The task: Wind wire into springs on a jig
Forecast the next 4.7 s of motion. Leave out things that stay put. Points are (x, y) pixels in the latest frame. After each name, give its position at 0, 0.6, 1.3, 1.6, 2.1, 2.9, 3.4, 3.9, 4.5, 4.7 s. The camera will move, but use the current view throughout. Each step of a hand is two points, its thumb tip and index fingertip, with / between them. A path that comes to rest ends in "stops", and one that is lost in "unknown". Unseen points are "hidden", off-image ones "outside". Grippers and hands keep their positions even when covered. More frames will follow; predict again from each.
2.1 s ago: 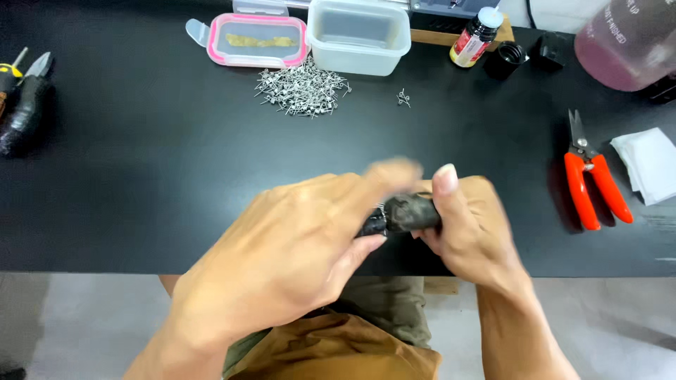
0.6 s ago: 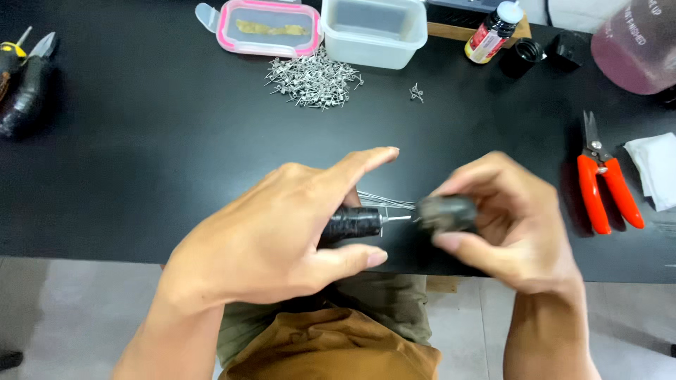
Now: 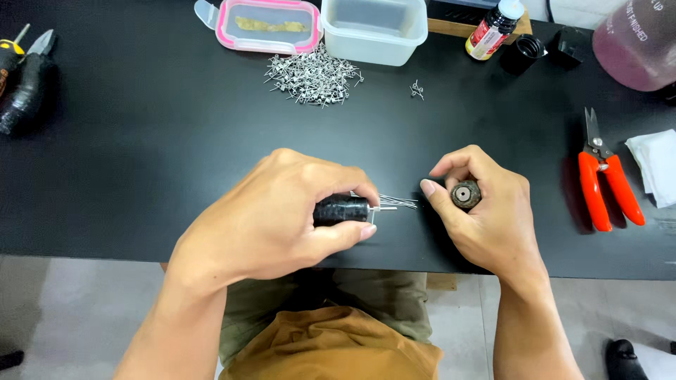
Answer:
black taped mandrel jig with metal pin: (342, 209) (270, 129) (286, 161) (308, 192) (337, 241) (337, 251) (352, 217) (352, 213) (356, 219) (358, 219)
worn gray cylindrical winding handle: (465, 194) (453, 204) (454, 203) (500, 200) (485, 219) (473, 225) (453, 220) (428, 215) (435, 221) (437, 220)
thin silver spring wire: hidden hidden (378, 194) (406, 195) (392, 248) (399, 249) (405, 182) (398, 178) stops
left hand: (366, 229)/(370, 210) (277, 143)/(291, 60) (309, 178)/(323, 106) (336, 217)/(361, 181) (359, 277)/(411, 234) (360, 291)/(394, 259) (397, 263)/(406, 200) (390, 240)/(400, 196) (394, 257)/(399, 199) (399, 257)/(401, 201)
right hand: (429, 183)/(438, 180) (402, 208)/(414, 183) (414, 195)/(417, 205) (441, 188)/(452, 203) (423, 220)/(437, 233) (413, 233)/(431, 240) (449, 238)/(473, 201) (429, 242)/(444, 230) (429, 245)/(460, 212) (429, 246)/(461, 211)

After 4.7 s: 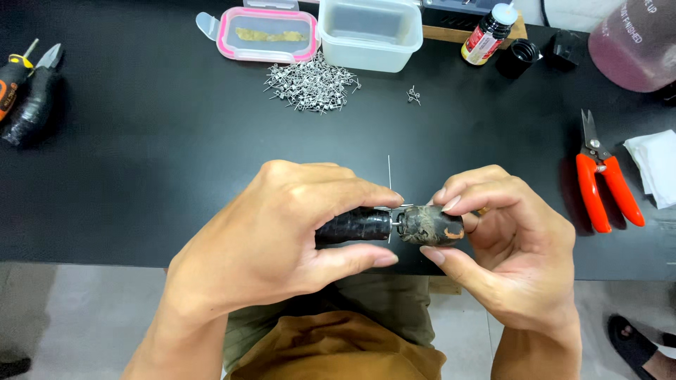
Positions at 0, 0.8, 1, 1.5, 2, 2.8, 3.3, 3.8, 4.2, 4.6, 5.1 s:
black taped mandrel jig with metal pin: (354, 225) (388, 236) (382, 231) (387, 224) (372, 216) (364, 216) (342, 216) (322, 196) (273, 140) (290, 169) (298, 177)
worn gray cylindrical winding handle: (432, 225) (433, 228) (432, 227) (425, 216) (416, 203) (414, 207) (468, 198) (460, 203) (449, 210) (445, 205) (445, 205)
thin silver spring wire: (390, 189) (415, 276) (421, 262) (397, 221) (390, 223) (383, 213) (375, 213) (355, 198) hidden hidden hidden
bunch of straight silver wires: (400, 206) (400, 206) (400, 206) (400, 206) (400, 206) (400, 206) (400, 206) (400, 206) (400, 206) (373, 201) (382, 205)
left hand: (393, 261)/(395, 207) (392, 250)/(413, 215) (388, 258)/(419, 149) (381, 241)/(413, 198) (381, 234)/(373, 214) (370, 238)/(389, 150) (371, 234)/(382, 176) (344, 218)/(350, 192) (284, 154)/(290, 64) (309, 185)/(325, 103) (319, 192)/(340, 129)
right hand: (425, 250)/(455, 215) (471, 193)/(456, 265) (421, 254)/(429, 213) (459, 176)/(432, 246) (414, 237)/(411, 167) (416, 212)/(414, 211) (428, 190)/(437, 183) (423, 194)/(427, 195) (401, 217)/(411, 195) (408, 205)/(414, 214) (409, 204)/(413, 214)

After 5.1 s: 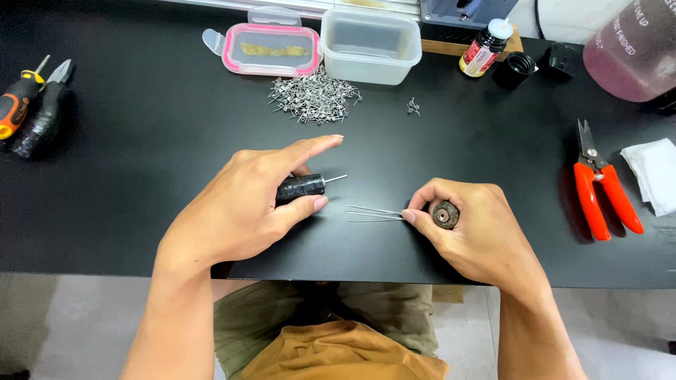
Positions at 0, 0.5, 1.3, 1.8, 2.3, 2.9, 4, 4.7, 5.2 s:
black taped mandrel jig with metal pin: (301, 188) (316, 210) (342, 260) (342, 262) (341, 261) (345, 224) (349, 229) (376, 241) (377, 226)
worn gray cylindrical winding handle: (445, 214) (490, 209) (471, 228) (471, 229) (469, 230) (437, 230) (421, 231) (428, 234) (417, 217)
thin silver spring wire: (375, 209) (404, 206) (389, 265) (390, 264) (391, 263) (388, 197) (380, 202) (400, 238) (388, 222)
left hand: (321, 202)/(341, 142) (341, 232)/(366, 198) (362, 295)/(401, 258) (360, 297)/(399, 261) (361, 297)/(397, 261) (383, 249)/(389, 206) (382, 252)/(381, 215) (386, 268)/(410, 147) (379, 243)/(396, 208)
right hand: (409, 214)/(414, 223) (435, 201)/(447, 213) (410, 238)/(428, 241) (411, 237)/(427, 241) (411, 240)/(426, 239) (417, 252)/(451, 217) (416, 257)/(446, 223) (418, 259)/(418, 220) (449, 179)/(427, 250)

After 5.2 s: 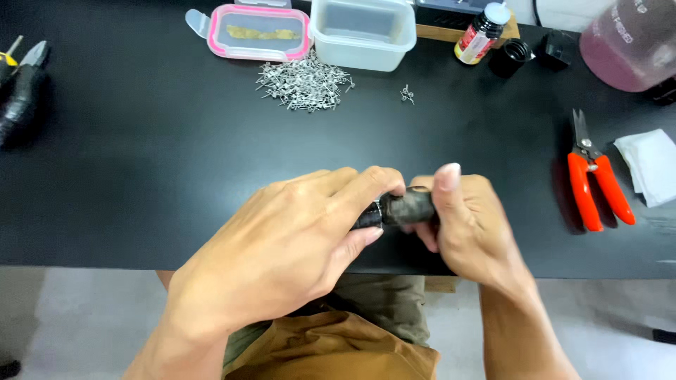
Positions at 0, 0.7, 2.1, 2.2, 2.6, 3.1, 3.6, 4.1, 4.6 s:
black taped mandrel jig with metal pin: (369, 216) (360, 213) (331, 212) (325, 209) (268, 134) (252, 147) (257, 148) (255, 147) (260, 146)
worn gray cylindrical winding handle: (410, 207) (403, 201) (465, 199) (465, 199) (462, 203) (450, 210) (437, 211) (424, 204) (424, 196)
thin silver spring wire: (380, 212) (374, 210) (359, 210) (359, 209) (305, 114) hidden hidden hidden hidden
bunch of straight silver wires: (380, 205) (380, 205) (380, 205) (380, 205) (380, 205) (380, 205) (380, 205) (378, 202) (384, 187)
left hand: (371, 234)/(389, 197) (364, 229)/(380, 187) (356, 230)/(358, 210) (351, 229)/(354, 205) (277, 145)/(300, 94) (273, 156)/(272, 144) (277, 159)/(275, 148) (276, 156)/(275, 144) (281, 154)/(280, 146)
right hand: (443, 167)/(420, 241) (437, 154)/(416, 232) (426, 188)/(433, 188) (425, 188)/(431, 190) (422, 192)/(429, 197) (398, 214)/(409, 194) (393, 215)/(400, 204) (395, 202)/(397, 208) (390, 196)/(393, 200)

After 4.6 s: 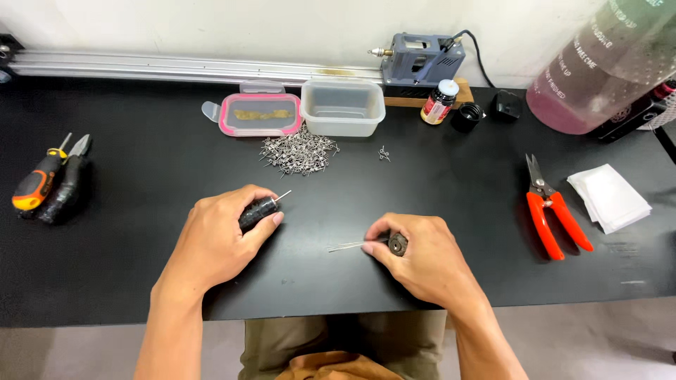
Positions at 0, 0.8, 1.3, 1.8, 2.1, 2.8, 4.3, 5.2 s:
black taped mandrel jig with metal pin: (259, 212) (278, 241) (326, 255) (280, 244) (272, 226) (289, 239) (320, 311) (322, 276)
worn gray cylindrical winding handle: (397, 244) (432, 242) (393, 279) (420, 247) (407, 241) (420, 235) (416, 254) (402, 245)
thin silver spring wire: hidden hidden hidden hidden hidden (358, 231) (364, 307) (356, 251)
left hand: (276, 218)/(275, 210) (295, 241)/(307, 246) (345, 256)/(358, 261) (295, 243)/(310, 239) (296, 224)/(305, 222) (316, 251)/(318, 227) (337, 343)/(363, 314) (353, 307)/(360, 262)
right hand: (368, 245)/(371, 248) (405, 226)/(402, 211) (378, 276)/(374, 205) (390, 239)/(389, 226) (378, 245)/(382, 245) (385, 234)/(391, 241) (378, 281)/(392, 281) (411, 243)/(407, 231)

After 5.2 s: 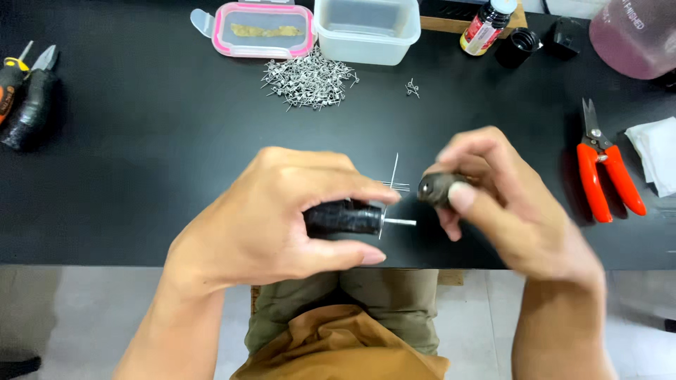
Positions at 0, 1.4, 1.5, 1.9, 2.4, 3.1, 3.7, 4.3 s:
black taped mandrel jig with metal pin: (344, 218) (383, 226) (396, 228) (386, 213) (378, 210) (375, 211) (353, 217) (346, 213)
worn gray cylindrical winding handle: (441, 189) (441, 222) (442, 220) (428, 202) (424, 200) (418, 196) (458, 192) (462, 187)
thin silver spring wire: (390, 190) (417, 268) (427, 267) (398, 221) (398, 225) (393, 211) (384, 211) (377, 209)
left hand: (381, 258)/(394, 203) (404, 253)/(424, 187) (406, 243)/(425, 203) (389, 230)/(415, 187) (381, 228)/(402, 185) (383, 228)/(382, 209) (384, 254)/(392, 153) (372, 231)/(374, 211)
right hand: (454, 187)/(449, 172) (473, 196)/(448, 238) (486, 185)/(457, 249) (472, 167)/(412, 203) (419, 222)/(419, 189) (418, 238)/(419, 174) (445, 215)/(467, 175) (426, 179)/(434, 181)

